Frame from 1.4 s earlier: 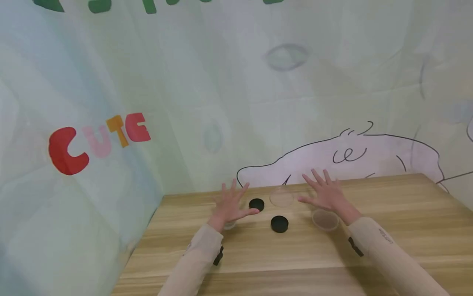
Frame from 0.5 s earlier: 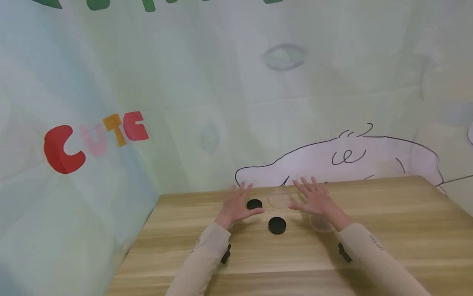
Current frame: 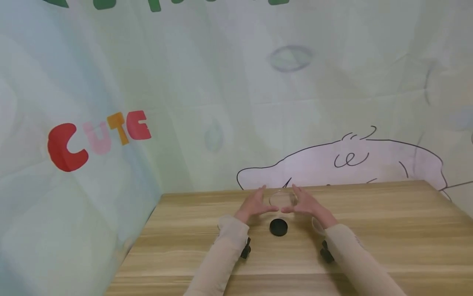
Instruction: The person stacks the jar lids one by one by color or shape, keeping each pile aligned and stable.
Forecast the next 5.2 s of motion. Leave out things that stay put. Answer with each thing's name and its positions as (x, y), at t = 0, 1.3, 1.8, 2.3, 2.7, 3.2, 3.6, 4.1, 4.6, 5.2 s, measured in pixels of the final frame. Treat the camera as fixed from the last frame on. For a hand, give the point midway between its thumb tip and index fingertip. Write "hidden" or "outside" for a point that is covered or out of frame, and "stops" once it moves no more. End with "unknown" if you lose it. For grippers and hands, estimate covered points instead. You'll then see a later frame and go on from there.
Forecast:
large clear lid: (282, 200) (288, 198) (308, 225) (317, 239) (316, 242) stops
medium translucent lid: (318, 224) (318, 224) (318, 224) (318, 224) (318, 224) (318, 224) (318, 224) (318, 224) (307, 213) (307, 212)
left hand: (262, 196) (275, 198) (296, 225) (303, 243) (303, 244) (303, 243) (303, 241) (293, 209) stops
right hand: (277, 196) (287, 196) (306, 219) (312, 235) (312, 237) (312, 241) (315, 231) (313, 211) (307, 215) (306, 212)

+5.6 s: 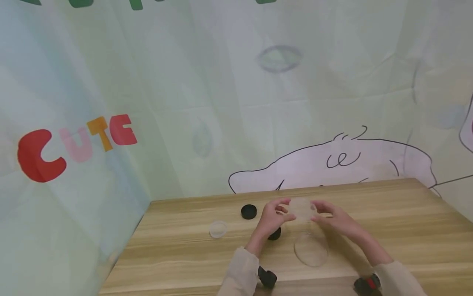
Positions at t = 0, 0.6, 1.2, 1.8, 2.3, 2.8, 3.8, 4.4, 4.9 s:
medium translucent lid: (302, 210) (308, 233) (311, 246) (311, 249) stops
small translucent lid: (218, 229) (218, 229) (218, 229) (218, 229) (218, 229) (218, 229) (218, 229) (217, 229) (247, 212)
left hand: (283, 207) (291, 231) (295, 245) (294, 247) (282, 223) (213, 208) (205, 228) (206, 226) (233, 212)
right hand: (301, 208) (307, 229) (310, 241) (310, 243) (299, 220) (225, 214) (214, 226) (213, 227) (241, 212)

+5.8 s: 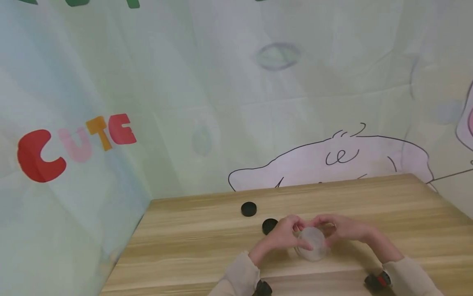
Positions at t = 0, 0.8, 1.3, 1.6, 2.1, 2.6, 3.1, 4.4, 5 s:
larger black lid: (269, 226) (269, 226) (269, 226) (269, 226) (272, 227) (264, 242) (258, 253) stops
smaller black lid: (248, 209) (248, 209) (248, 209) (248, 209) (248, 209) (248, 209) (248, 209) (247, 205) (256, 246)
left hand: (299, 236) (299, 242) (280, 212) (260, 214) (262, 226) (255, 240) (248, 248) (234, 205) (245, 242)
right hand: (306, 234) (306, 240) (298, 219) (276, 212) (267, 224) (261, 238) (255, 246) (243, 206) (252, 242)

